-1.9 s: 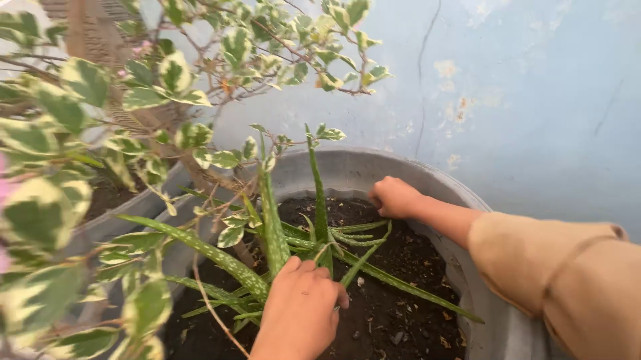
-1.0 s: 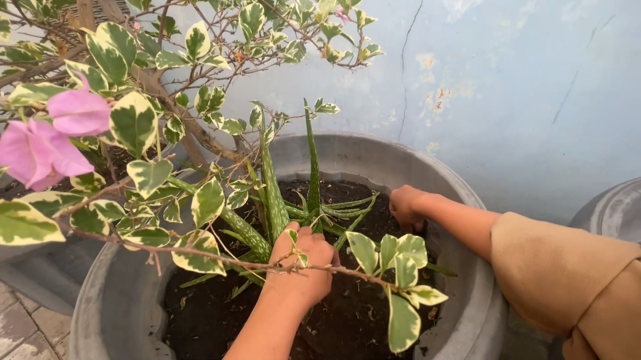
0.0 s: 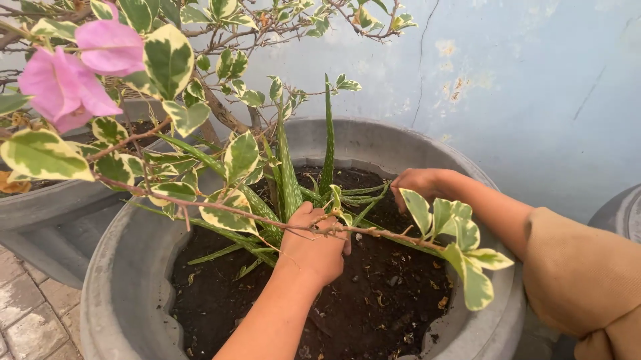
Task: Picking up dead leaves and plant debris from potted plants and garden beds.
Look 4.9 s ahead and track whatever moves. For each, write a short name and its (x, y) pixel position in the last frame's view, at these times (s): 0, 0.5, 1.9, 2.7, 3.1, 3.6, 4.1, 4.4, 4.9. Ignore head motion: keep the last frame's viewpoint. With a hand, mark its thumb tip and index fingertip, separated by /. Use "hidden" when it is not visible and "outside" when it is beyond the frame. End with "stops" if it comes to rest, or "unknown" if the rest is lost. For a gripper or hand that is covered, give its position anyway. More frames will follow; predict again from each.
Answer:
left hand: (336, 249)/(338, 257) (332, 250)/(336, 258) (330, 250)/(335, 256) (332, 244)/(338, 253) (337, 245)/(338, 249) (340, 221)/(360, 210) (342, 218)/(364, 214) (338, 223)/(364, 216) (335, 232)/(364, 226)
right hand: (401, 210)/(402, 208) (409, 164)/(410, 164) (422, 255)/(420, 247) (386, 295)/(387, 280) (375, 296)/(380, 290) (287, 339)/(277, 329) (259, 347)/(250, 339) (262, 343)/(262, 335) (255, 316)/(252, 318)

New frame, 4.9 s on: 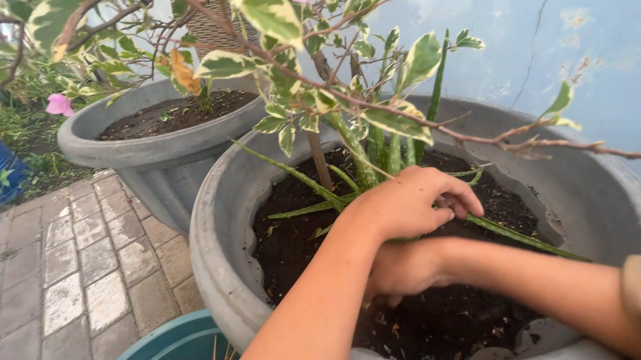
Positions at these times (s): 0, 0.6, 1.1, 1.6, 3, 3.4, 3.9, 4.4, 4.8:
left hand: (441, 215)/(476, 211) (288, 223)/(304, 220) (309, 284)/(304, 267) (298, 260)/(300, 246) (295, 218)/(283, 208) (288, 212)/(281, 201) (331, 187)/(314, 179) (337, 194)/(316, 180) (325, 178)/(320, 173)
right hand: (352, 291)/(348, 293) (342, 233)/(339, 246) (353, 278)/(352, 293) (402, 279)/(406, 277) (398, 340)/(412, 330) (355, 333)/(379, 334) (377, 335)/(399, 328) (395, 340)/(422, 338) (374, 271)/(393, 276)

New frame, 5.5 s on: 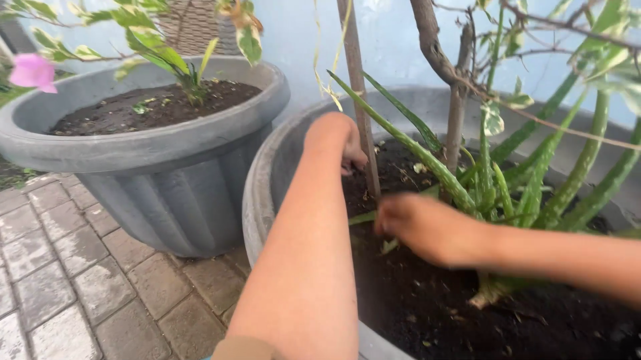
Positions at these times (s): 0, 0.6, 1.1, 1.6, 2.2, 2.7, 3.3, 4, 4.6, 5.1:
bunch of dead leaves with pink petals: hidden hidden hidden hidden (411, 102) (402, 142) outside outside outside outside
small pinch of dead leaf scraps: hidden (341, 154) (336, 152) (331, 149) (334, 148) (338, 145) (174, 333) outside hidden hidden
left hand: (361, 167)/(348, 171) (352, 155)/(337, 157) (346, 154)/(331, 157) (343, 148)/(330, 151) (344, 147)/(331, 151) (348, 147)/(334, 152) (168, 359)/(190, 311) outside outside outside
right hand: (381, 226)/(381, 237) (354, 215)/(359, 209) (389, 192)/(382, 186) (393, 167)/(392, 167) (407, 91)/(414, 106) (378, 133)/(393, 144) (321, 301)/(270, 359) outside outside outside

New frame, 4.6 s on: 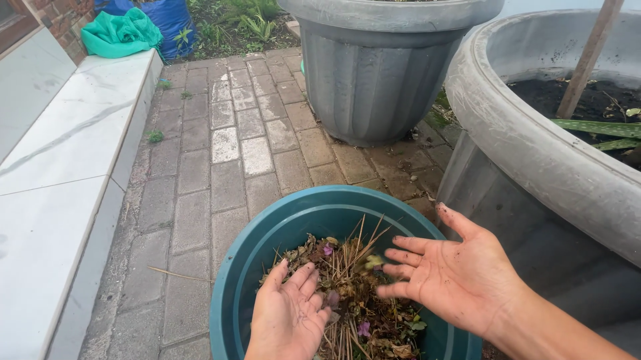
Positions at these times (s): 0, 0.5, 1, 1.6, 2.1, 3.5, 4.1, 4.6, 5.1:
left hand: (283, 262)/(317, 263) (307, 255)/(301, 243) (526, 161)/(512, 136) outside outside/(632, 132) outside outside outside/(633, 150) outside
right hand: (438, 205)/(381, 240) (466, 216)/(421, 237) outside outside outside outside outside (578, 153)/(565, 144) outside

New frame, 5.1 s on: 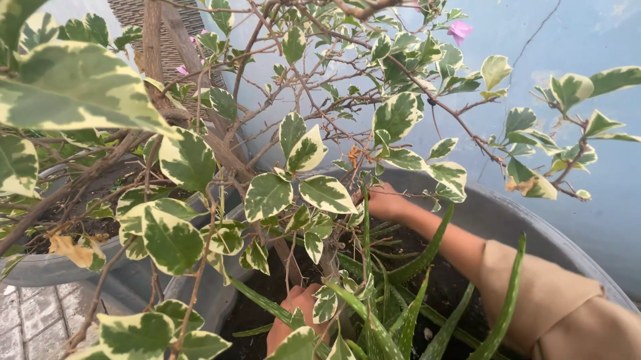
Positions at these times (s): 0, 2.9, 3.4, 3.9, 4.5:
right hand: (350, 213)/(348, 208) (397, 216)/(388, 212) (389, 242)/(393, 232) (450, 223)/(445, 221) (497, 337)/(497, 335)

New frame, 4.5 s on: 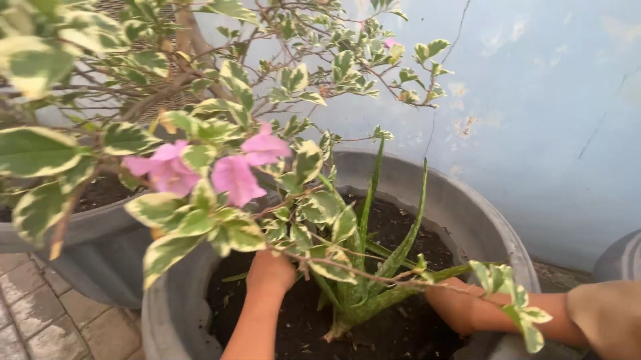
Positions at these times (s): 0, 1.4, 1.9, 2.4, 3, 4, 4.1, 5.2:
clump of dry brown plant debris: hidden hidden hidden (456, 249) (494, 302) outside outside outside
left hand: (288, 265)/(285, 253) (304, 233)/(303, 230) (321, 247)/(322, 246) (307, 242)/(310, 244) (281, 319)/(298, 311) outside/(438, 337) outside/(426, 337) outside
right hand: (436, 298)/(437, 297) (433, 271)/(437, 264) (447, 255)/(451, 253) (456, 238)/(451, 241) (517, 290)/(475, 273) outside outside outside

